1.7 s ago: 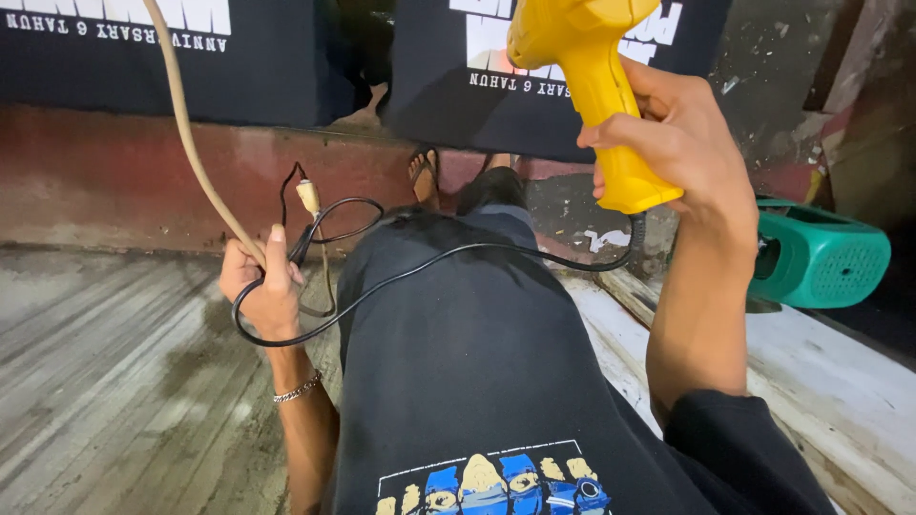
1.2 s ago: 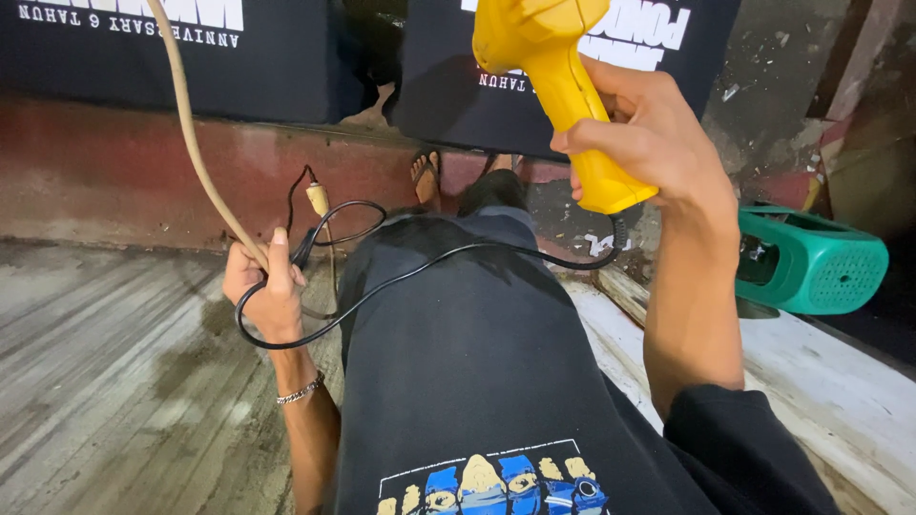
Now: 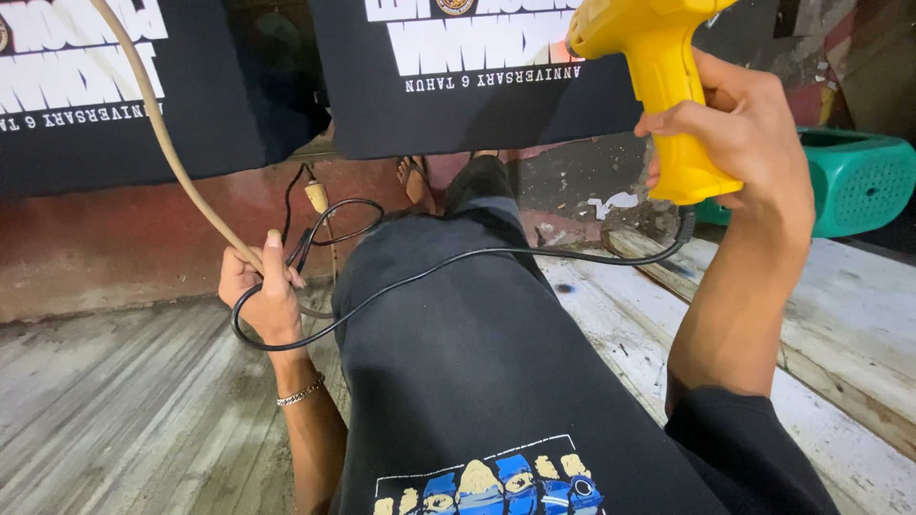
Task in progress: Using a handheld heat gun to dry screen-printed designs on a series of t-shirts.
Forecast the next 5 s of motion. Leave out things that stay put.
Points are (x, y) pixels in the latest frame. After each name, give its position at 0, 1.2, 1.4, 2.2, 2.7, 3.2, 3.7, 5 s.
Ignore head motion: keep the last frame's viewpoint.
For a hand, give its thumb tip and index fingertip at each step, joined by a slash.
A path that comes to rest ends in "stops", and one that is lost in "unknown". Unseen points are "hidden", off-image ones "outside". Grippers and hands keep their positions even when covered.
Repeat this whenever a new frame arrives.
yellow heat gun: (658, 57) (514, 51) (470, 52) (411, 13) (458, 62) (592, 60) (677, 59) (444, 17)
beige extension cord: (192, 192) (164, 211) (155, 221) (149, 236) (148, 224) (160, 197) (171, 176) (145, 223)
left hand: (272, 235)/(274, 269) (253, 262)/(260, 300) (244, 269)/(255, 303) (235, 278)/(251, 309) (238, 266)/(249, 301) (252, 248)/(255, 287) (263, 232)/(264, 271) (246, 270)/(257, 306)
right hand: (652, 123)/(646, 107) (530, 137)/(516, 104) (496, 138)/(482, 110) (430, 95)/(425, 62) (476, 143)/(464, 104) (594, 140)/(588, 123) (665, 133)/(661, 116) (459, 96)/(452, 62)

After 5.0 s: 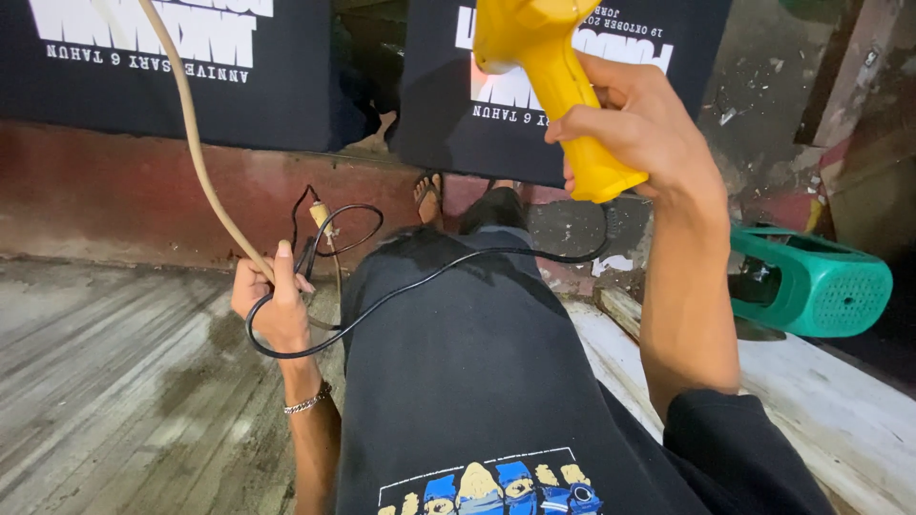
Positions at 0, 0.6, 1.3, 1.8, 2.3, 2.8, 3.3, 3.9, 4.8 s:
yellow heat gun: (551, 60) (586, 117) (702, 148) (708, 154) (621, 134) (533, 123) (574, 128) (693, 148) (634, 138)
beige extension cord: (203, 179) (206, 161) (240, 141) (240, 134) (208, 150) (194, 153) (221, 135) (224, 114) (203, 107)
left hand: (283, 245)/(283, 282) (283, 234)/(283, 272) (307, 214)/(297, 252) (310, 211)/(302, 250) (287, 225)/(284, 262) (264, 241)/(262, 224) (298, 222)/(290, 237) (302, 218)/(290, 216) (282, 224)/(276, 231)
right hand: (549, 129)/(542, 98) (589, 193)/(575, 151) (693, 218)/(680, 191) (698, 222)/(680, 189) (617, 201)/(601, 156) (538, 193)/(529, 124) (575, 200)/(571, 132) (680, 219)/(669, 181) (629, 205)/(609, 171)

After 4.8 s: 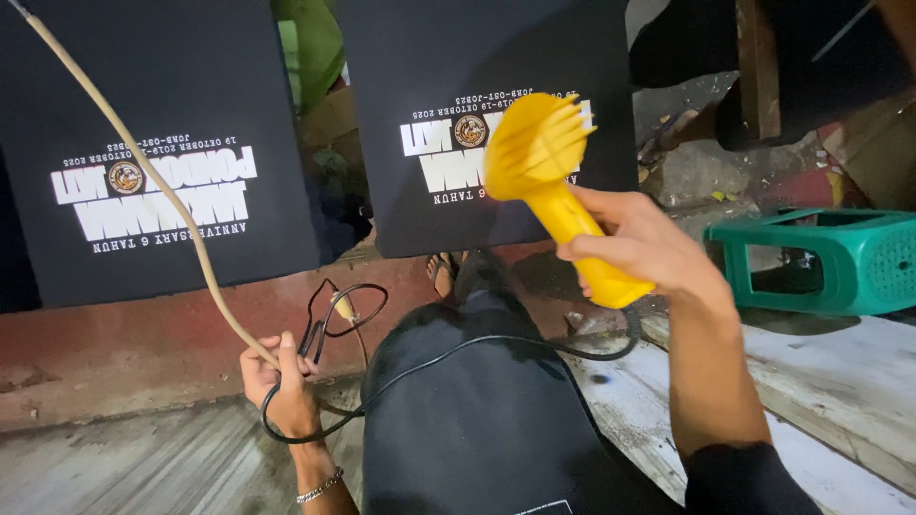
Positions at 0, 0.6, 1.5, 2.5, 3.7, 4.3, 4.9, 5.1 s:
yellow heat gun: (548, 189) (492, 202) (660, 179) (432, 124) (413, 104) (475, 101) (404, 105) (440, 96)
beige extension cord: (203, 260) (208, 252) (206, 231) (185, 261) (190, 248) (196, 261) (213, 271) (215, 268)
left hand: (284, 338)/(280, 346) (290, 336)/(285, 339) (289, 327)/(287, 334) (276, 352)/(276, 360) (266, 363)/(255, 347) (267, 359)/(269, 346) (270, 372)/(288, 359) (271, 367)/(290, 357)
right hand: (559, 247)/(543, 220) (510, 265)/(494, 212) (655, 244)/(654, 216) (455, 184)/(446, 169) (431, 160)/(431, 149) (486, 158)/(486, 143) (427, 162)/(432, 154) (461, 156)/(456, 143)

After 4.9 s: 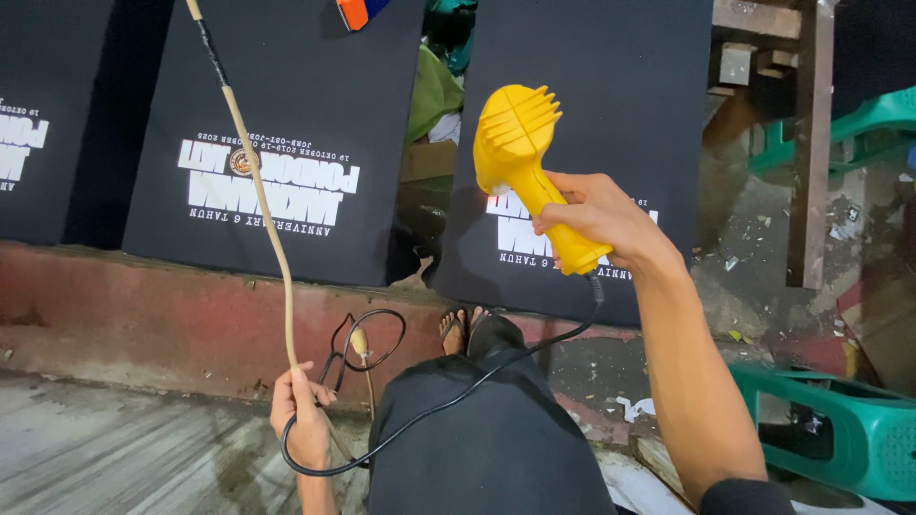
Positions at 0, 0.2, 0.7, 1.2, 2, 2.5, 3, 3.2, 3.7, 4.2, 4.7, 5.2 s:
yellow heat gun: (525, 172) (556, 173) (532, 181) (571, 195) (563, 202) (534, 180) (573, 164) (545, 155) (624, 166) (714, 186) (696, 183) (584, 158)
beige extension cord: (283, 263) (286, 261) (287, 262) (299, 257) (300, 256) (295, 265) (304, 255) (303, 259) (329, 243) (344, 221) (340, 229) (328, 257)
left hand: (297, 374)/(316, 367) (300, 369)/(318, 365) (300, 367)/(317, 364) (309, 360)/(326, 357) (308, 356)/(323, 355) (306, 365)/(322, 363) (316, 354)/(331, 353) (315, 357)/(331, 356) (342, 338)/(360, 342) (358, 312)/(374, 327) (359, 316)/(375, 340) (354, 345)/(378, 370)
right hand: (533, 222)/(531, 218) (562, 225)/(553, 214) (539, 231)/(533, 221) (578, 248)/(566, 232) (571, 254)/(561, 242) (540, 229)/(537, 221) (577, 219)/(570, 207) (553, 204)/(544, 194) (635, 219)/(617, 207) (714, 239)/(699, 227) (697, 238)/(679, 218) (598, 206)/(582, 200)

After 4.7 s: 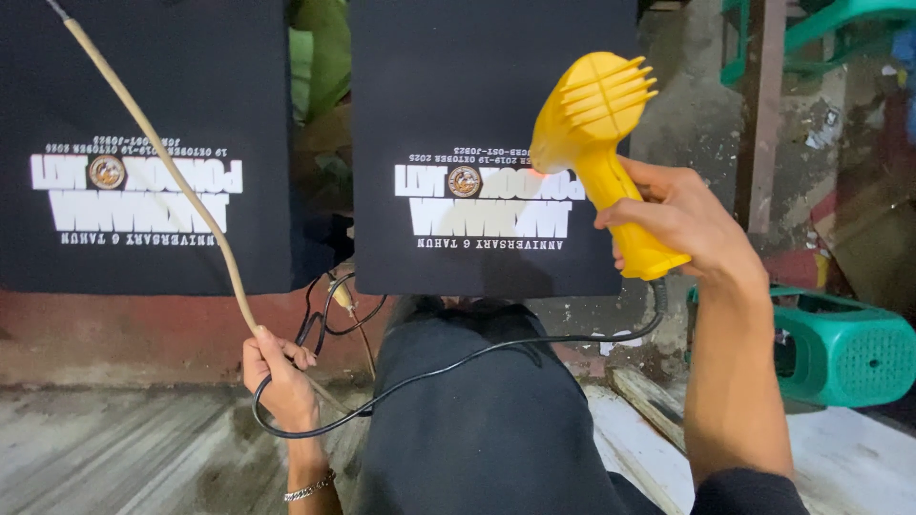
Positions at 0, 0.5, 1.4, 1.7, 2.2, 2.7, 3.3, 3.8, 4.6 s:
yellow heat gun: (597, 152) (462, 138) (653, 147) (599, 143) (481, 132) (604, 157) (534, 189) (514, 175) (554, 171)
beige extension cord: (220, 240) (216, 272) (233, 232) (229, 242) (214, 280) (223, 255) (224, 264) (223, 280) (228, 257)
left hand: (261, 332)/(286, 353) (263, 361)/(295, 381) (273, 324)/(304, 350) (271, 330)/(303, 357) (261, 364)/(293, 385) (262, 343)/(294, 360) (259, 349)/(293, 365) (264, 362)/(294, 378) (269, 348)/(299, 365)
right hand: (598, 219)/(584, 192) (480, 198)/(473, 184) (643, 215)/(635, 194) (601, 210)/(588, 187) (492, 191)/(489, 174) (608, 223)/(602, 204) (545, 247)/(533, 220) (523, 237)/(515, 215) (557, 233)/(549, 210)

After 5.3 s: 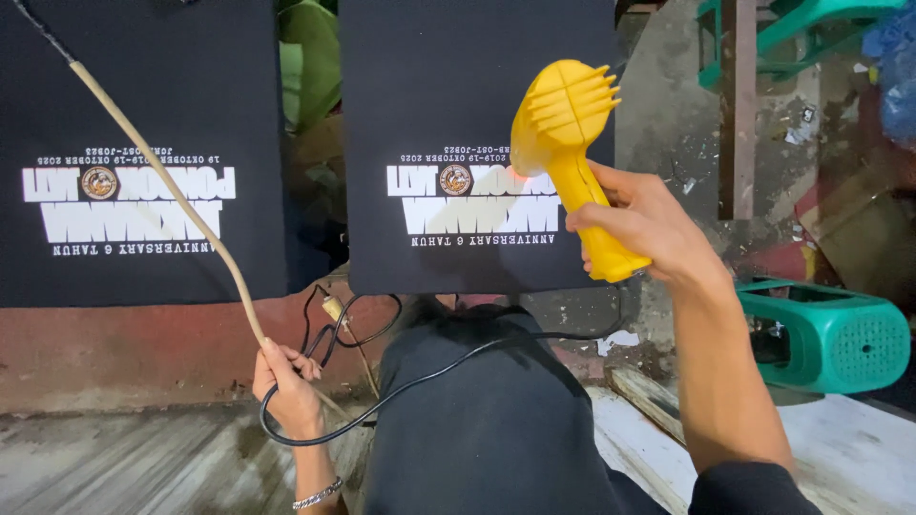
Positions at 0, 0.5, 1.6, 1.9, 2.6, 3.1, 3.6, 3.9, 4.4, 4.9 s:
yellow heat gun: (567, 157) (595, 183) (631, 187) (640, 167) (637, 132) (230, 196) outside outside outside outside
beige extension cord: (225, 255) (231, 251) (223, 253) (215, 258) (104, 310) outside outside outside outside outside
left hand: (268, 344)/(299, 362) (271, 336)/(300, 355) (272, 334)/(301, 360) (271, 340)/(304, 367) (196, 394)/(235, 407) outside/(15, 454) outside outside outside outside
right hand: (569, 220)/(560, 201) (603, 245)/(586, 222) (638, 250)/(625, 237) (639, 231)/(624, 206) (635, 227)/(625, 190) (242, 270)/(257, 251) outside outside outside outside

